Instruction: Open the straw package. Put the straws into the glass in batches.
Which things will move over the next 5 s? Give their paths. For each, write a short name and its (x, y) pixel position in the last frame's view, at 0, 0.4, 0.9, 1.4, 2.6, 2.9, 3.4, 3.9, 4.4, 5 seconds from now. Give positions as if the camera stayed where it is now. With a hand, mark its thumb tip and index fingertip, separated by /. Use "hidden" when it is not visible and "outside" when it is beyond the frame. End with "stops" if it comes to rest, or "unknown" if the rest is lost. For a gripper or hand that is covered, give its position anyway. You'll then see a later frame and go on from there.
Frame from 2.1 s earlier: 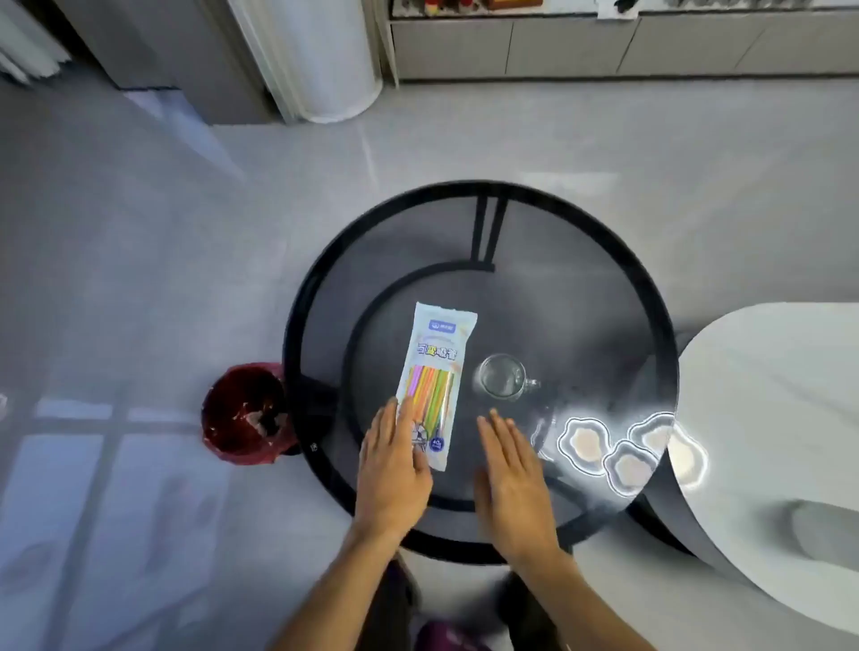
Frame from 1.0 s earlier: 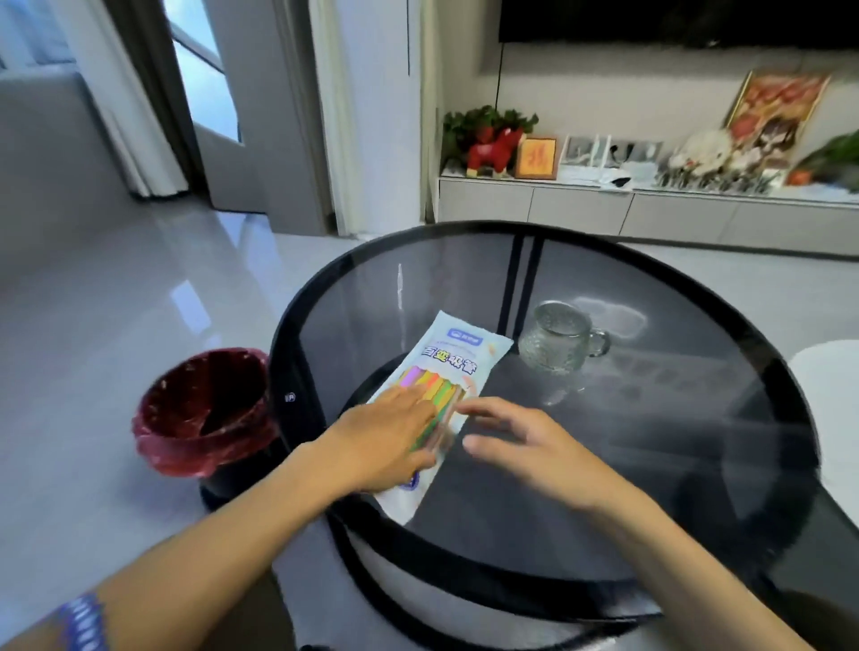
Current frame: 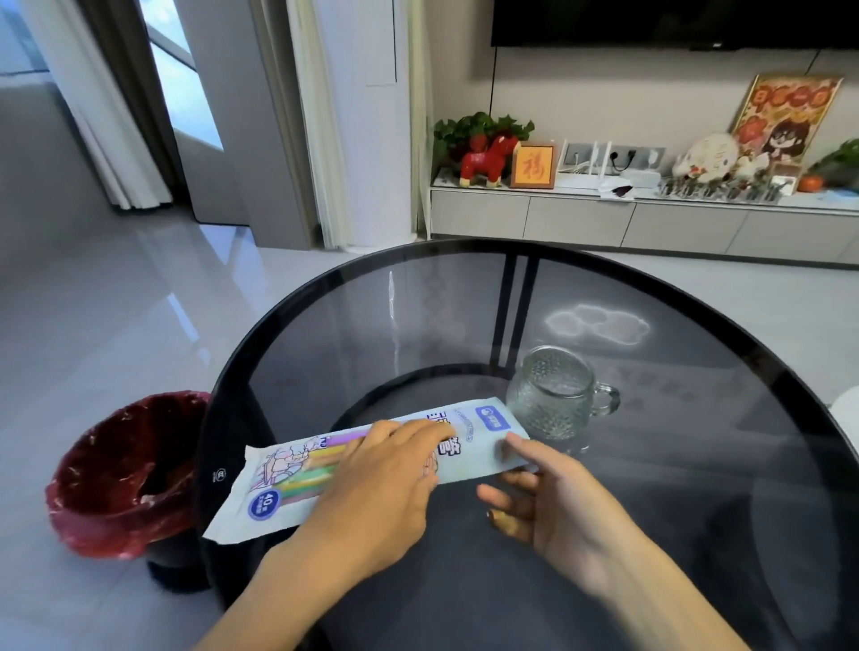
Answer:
light blue straw package: (369, 463) (401, 408) (492, 373) (497, 372) (478, 393) (466, 398) (455, 417) (492, 265) (385, 334) (376, 376)
left hand: (444, 467)/(460, 413) (404, 470)/(449, 419) (527, 461)/(520, 418) (515, 451)/(509, 442) (440, 442)/(461, 459) (447, 476)/(453, 406) (428, 451)/(437, 467) (425, 400)/(435, 408) (447, 429)/(396, 379) (449, 489)/(464, 427)
right hand: (499, 439)/(481, 451) (519, 436)/(501, 430) (546, 430)/(502, 422) (532, 436)/(495, 413) (541, 436)/(559, 463) (521, 454)/(529, 444) (518, 446)/(507, 464) (546, 403)/(537, 405) (532, 413)/(532, 403) (508, 458)/(532, 477)

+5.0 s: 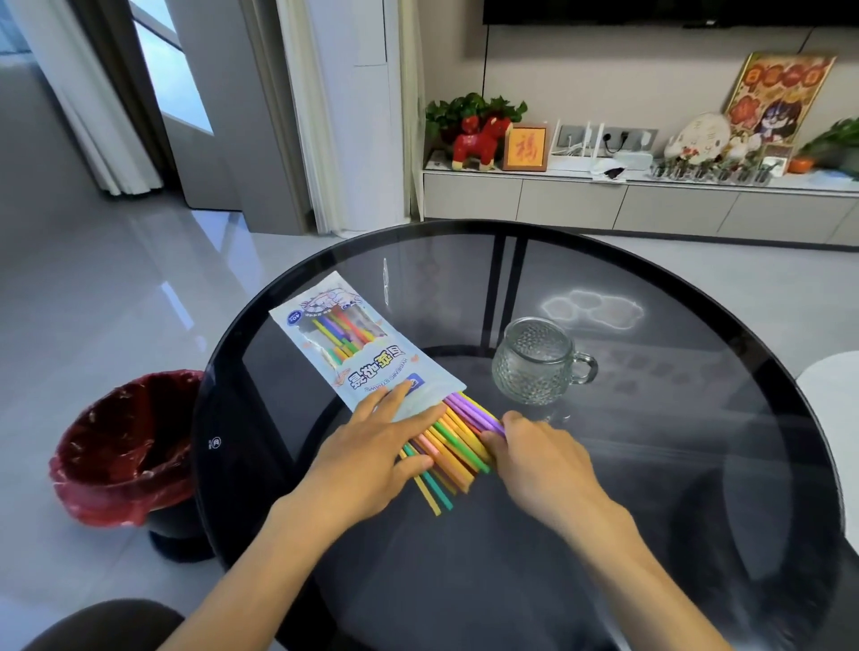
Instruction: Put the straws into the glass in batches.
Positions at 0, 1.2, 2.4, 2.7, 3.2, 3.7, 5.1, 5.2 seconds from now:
light blue straw package: (362, 349) (339, 337) (339, 337) (339, 337) (339, 337) (347, 339) (340, 335) (343, 333)
bunch of purple and yellow straws: (472, 413) (468, 423) (500, 347) (720, 225) (611, 300) stops
bunch of green, yellow and red straws: hidden hidden hidden (524, 404) (524, 404) (514, 408) (575, 342) (572, 333)
left hand: (431, 452)/(445, 395) (477, 394)/(530, 324) (546, 401)/(553, 412) (460, 342)/(466, 330) (454, 344)/(465, 334) (464, 412)/(475, 375) (427, 380)/(398, 340) (421, 363)/(409, 303)
right hand: (487, 423)/(508, 440) (542, 456)/(567, 495) (494, 325)/(477, 330) (702, 211)/(722, 184) (588, 300)/(584, 286) (566, 423)/(584, 440) (611, 392)/(609, 422) (588, 376)/(581, 405)

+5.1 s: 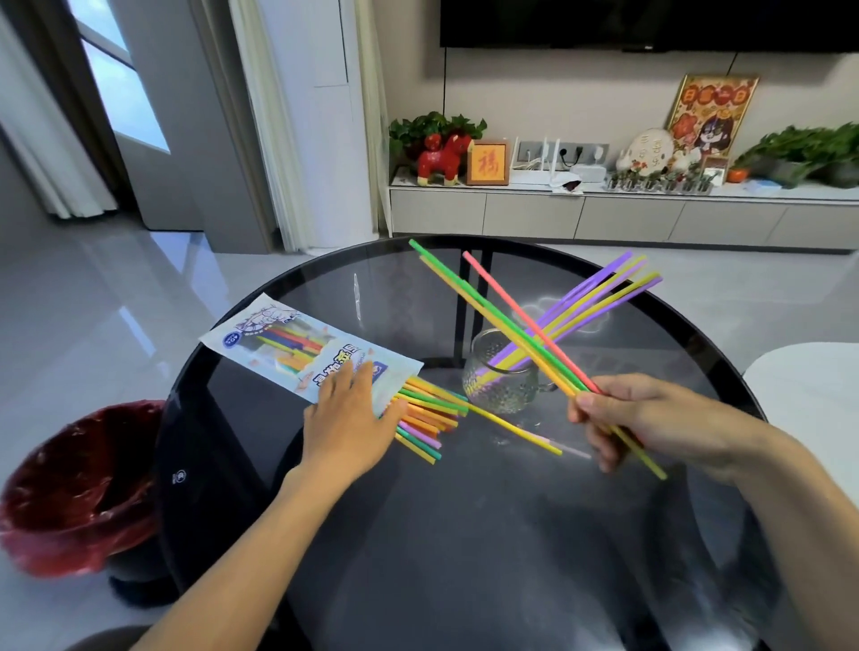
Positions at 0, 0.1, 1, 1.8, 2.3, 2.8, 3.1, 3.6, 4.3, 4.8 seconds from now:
light blue straw package: (309, 356) (311, 354) (311, 354) (311, 354) (311, 354) (321, 360) (333, 370) (340, 369) (352, 361) (337, 359)
bunch of green, yellow and red straws: (537, 352) (534, 344) (491, 359) (592, 302) (579, 324) (586, 316) stops
bunch of blue, green, yellow and pink straws: hidden hidden hidden hidden hidden hidden (469, 428) (457, 420) (479, 416) (551, 387)
left hand: (399, 396)/(369, 357) (392, 380)/(378, 321) (484, 428)/(506, 439) (444, 375)/(459, 360) (435, 391)/(440, 371) (441, 443)/(439, 394) (439, 470)/(444, 407) (445, 465)/(444, 412) (447, 447)/(440, 405) (440, 434)/(430, 388)
right hand: (574, 398)/(574, 427) (552, 383)/(547, 412) (481, 376)/(470, 342) (582, 297)/(583, 289) (555, 323)/(550, 331) (523, 456)/(525, 435) (503, 446)/(479, 443) (463, 426)/(471, 421) (508, 437)/(516, 441) (614, 404)/(625, 432)

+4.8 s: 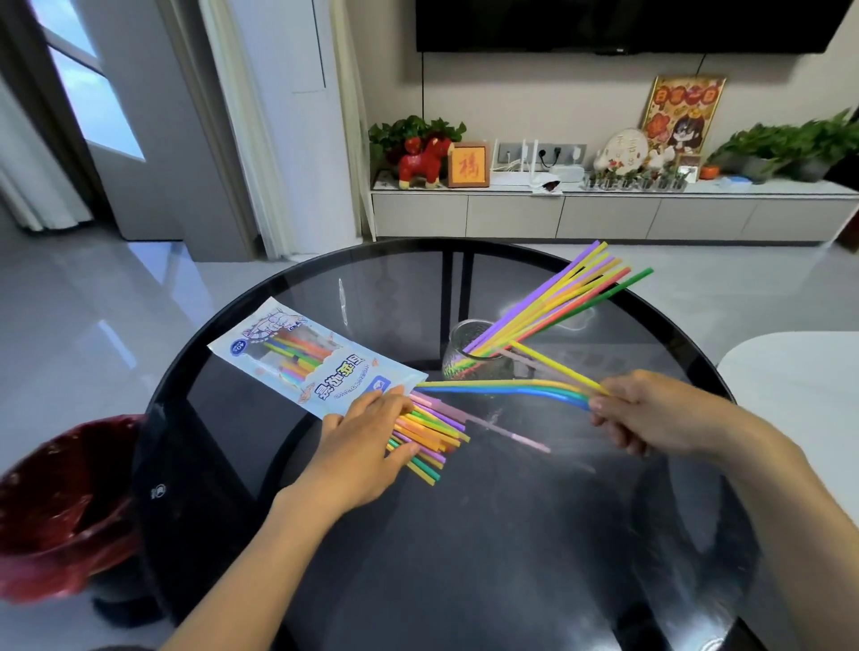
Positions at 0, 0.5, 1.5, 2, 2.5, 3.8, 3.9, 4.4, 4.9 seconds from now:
light blue straw package: (315, 365) (306, 363) (306, 363) (306, 363) (306, 363) (306, 363) (306, 363) (297, 366) (338, 374)
bunch of blue, green, yellow and pink straws: (530, 385) (445, 361) (391, 336) (437, 401) (414, 409) (537, 304) stops
bunch of pink and yellow straws: hidden hidden hidden hidden hidden hidden hidden (449, 401) (443, 423)
left hand: (422, 436)/(411, 391) (419, 389)/(446, 346) (446, 402)/(462, 409) (463, 488)/(482, 486) (433, 514)/(443, 515) (387, 400)/(403, 377) (389, 398)/(406, 380) (385, 426)/(377, 383) (413, 437)/(410, 395)
right hand: (591, 400)/(602, 426) (505, 406)/(518, 430) (479, 364)/(460, 321) (450, 406)/(439, 401) (422, 416)/(413, 399) (518, 329)/(521, 354) (517, 373)/(528, 392) (491, 407)/(495, 415) (438, 416)/(454, 421)

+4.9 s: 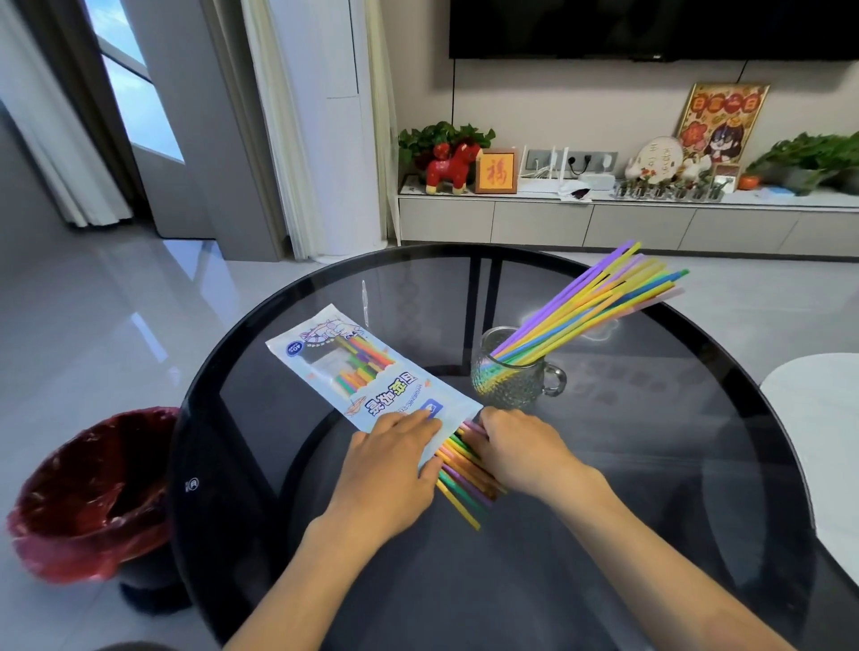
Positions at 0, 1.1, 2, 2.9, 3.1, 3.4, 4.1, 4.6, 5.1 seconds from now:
light blue straw package: (372, 378) (333, 368) (331, 364) (331, 364) (331, 364) (331, 364) (326, 365) (359, 362) (395, 371)
bunch of pink and yellow straws: (472, 432) (547, 328) (493, 358) (600, 286) (561, 301) (574, 318) (598, 317) stops
bunch of purple straws: hidden (497, 418) (497, 418) (497, 418) (497, 418) (497, 418) (486, 406) (479, 399) (476, 428)
left hand: (443, 445)/(440, 402) (412, 423)/(390, 388) (480, 439)/(498, 459) (424, 402)/(442, 399) (424, 413)/(442, 406) (439, 412)/(451, 413) (430, 433)/(415, 395) (441, 434)/(428, 379) (463, 458)/(466, 408)
right hand: (468, 425)/(483, 431) (607, 377)/(614, 410) (501, 377)/(477, 339) (595, 283)/(584, 284) (550, 309)/(543, 317) (567, 330)/(567, 346) (569, 420)/(575, 428) (514, 419)/(521, 425) (484, 428)/(495, 422)

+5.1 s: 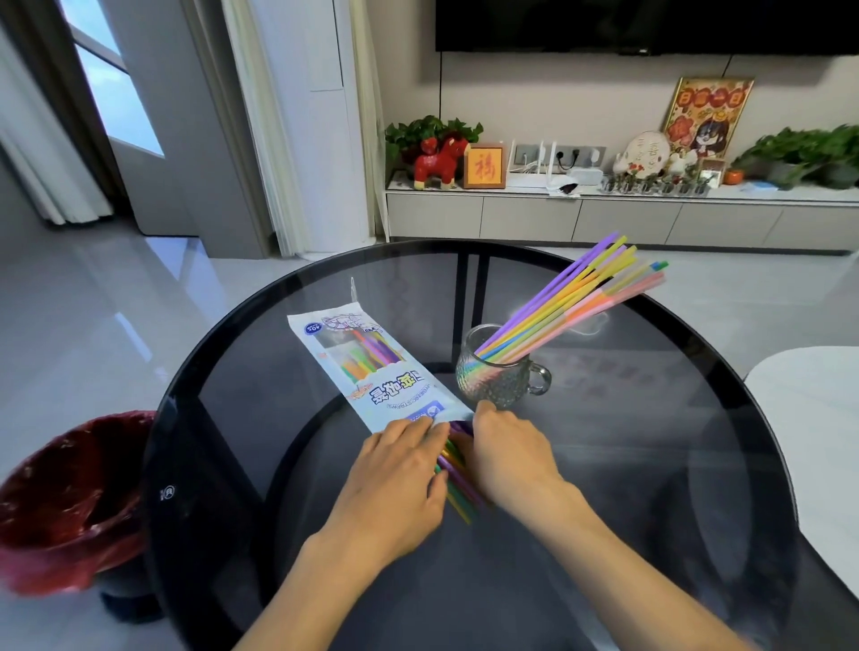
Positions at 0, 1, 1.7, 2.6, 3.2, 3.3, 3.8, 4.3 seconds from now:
light blue straw package: (376, 372) (307, 356) (308, 355) (308, 355) (308, 355) (308, 355) (308, 353) (336, 377)
bunch of purple straws: (459, 430) (492, 392) (534, 417) (507, 371) (599, 282) (578, 291) (557, 305) (556, 299)
left hand: (447, 460)/(450, 408) (398, 430)/(379, 392) (414, 426)/(459, 382) (471, 477)/(486, 498) (408, 395)/(414, 384) (415, 397)/(419, 387) (422, 424)/(416, 387) (430, 471)/(433, 430)
right hand: (469, 428)/(481, 422) (562, 406)/(579, 435) (518, 371)/(521, 459) (484, 393)/(472, 388) (580, 277)/(572, 290) (560, 289)/(555, 310) (542, 309)/(549, 360) (446, 427)/(476, 437)

